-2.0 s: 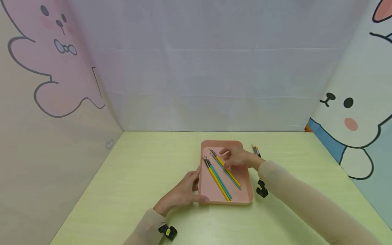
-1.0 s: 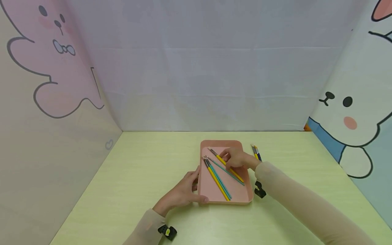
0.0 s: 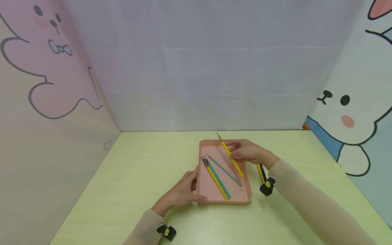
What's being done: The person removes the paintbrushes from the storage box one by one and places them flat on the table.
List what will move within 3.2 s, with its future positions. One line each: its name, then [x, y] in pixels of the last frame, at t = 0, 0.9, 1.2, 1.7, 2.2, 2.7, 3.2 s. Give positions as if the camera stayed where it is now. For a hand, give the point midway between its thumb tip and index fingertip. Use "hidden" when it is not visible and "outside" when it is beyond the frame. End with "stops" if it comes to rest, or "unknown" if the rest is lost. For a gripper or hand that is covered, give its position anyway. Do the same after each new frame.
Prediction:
yellow paintbrush: [230, 154] [255, 153] [262, 156] [267, 162] [265, 164] stops
right hand: [225, 149] [252, 149] [260, 151] [265, 158] [263, 159] stops

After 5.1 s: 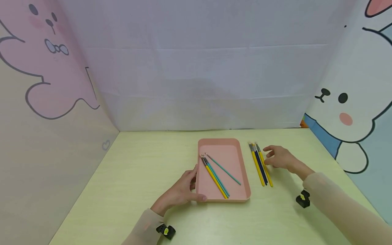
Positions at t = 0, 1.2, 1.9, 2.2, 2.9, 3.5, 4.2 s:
thin teal paintbrush: [224, 169] [224, 169] [224, 169] [224, 169] [224, 168] [224, 167] [238, 151]
right hand: [263, 157] [223, 151] [218, 161] [218, 163] [219, 165] [219, 164] [235, 147]

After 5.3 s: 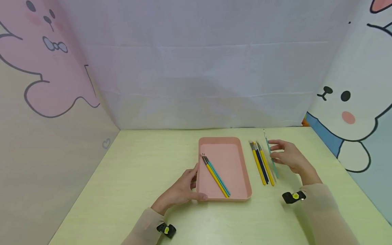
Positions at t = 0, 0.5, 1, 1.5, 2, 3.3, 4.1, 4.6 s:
thin teal paintbrush: [271, 154] [272, 156] [272, 158] [271, 160] [270, 161] stops
right hand: [268, 148] [270, 149] [269, 152] [269, 155] [268, 157] [266, 155] [257, 147] [232, 152]

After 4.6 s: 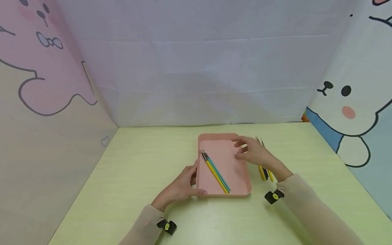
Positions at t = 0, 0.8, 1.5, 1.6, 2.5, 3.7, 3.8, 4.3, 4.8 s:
teal paintbrush: [217, 171] [217, 171] [218, 171] [218, 171] [221, 167] [255, 140] [259, 140] [272, 146] [276, 147]
right hand: [232, 148] [215, 164] [215, 167] [215, 167] [217, 164] [251, 136] [255, 136] [268, 140] [274, 142]

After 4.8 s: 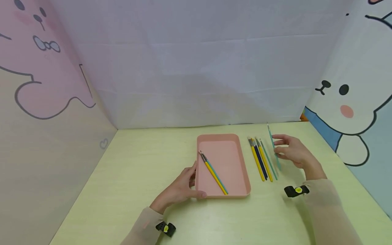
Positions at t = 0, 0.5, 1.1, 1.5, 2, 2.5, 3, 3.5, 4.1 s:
teal paintbrush: [274, 147] [275, 152] [274, 156] [272, 158] [272, 159] [271, 164] stops
right hand: [272, 142] [272, 147] [271, 152] [270, 154] [270, 155] [270, 155] [265, 148] [241, 149] [217, 163]

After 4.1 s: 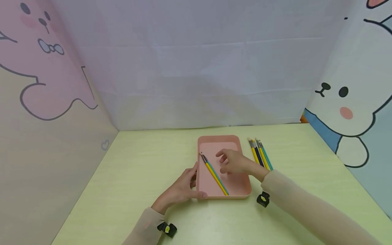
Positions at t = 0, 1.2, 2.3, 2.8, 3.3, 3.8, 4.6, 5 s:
teal paintbrush: [215, 174] [218, 171] [229, 154] [247, 145] [265, 146] [273, 150] [274, 156] [274, 158]
right hand: [218, 164] [214, 170] [226, 150] [245, 142] [264, 144] [272, 146] [273, 153] [273, 155]

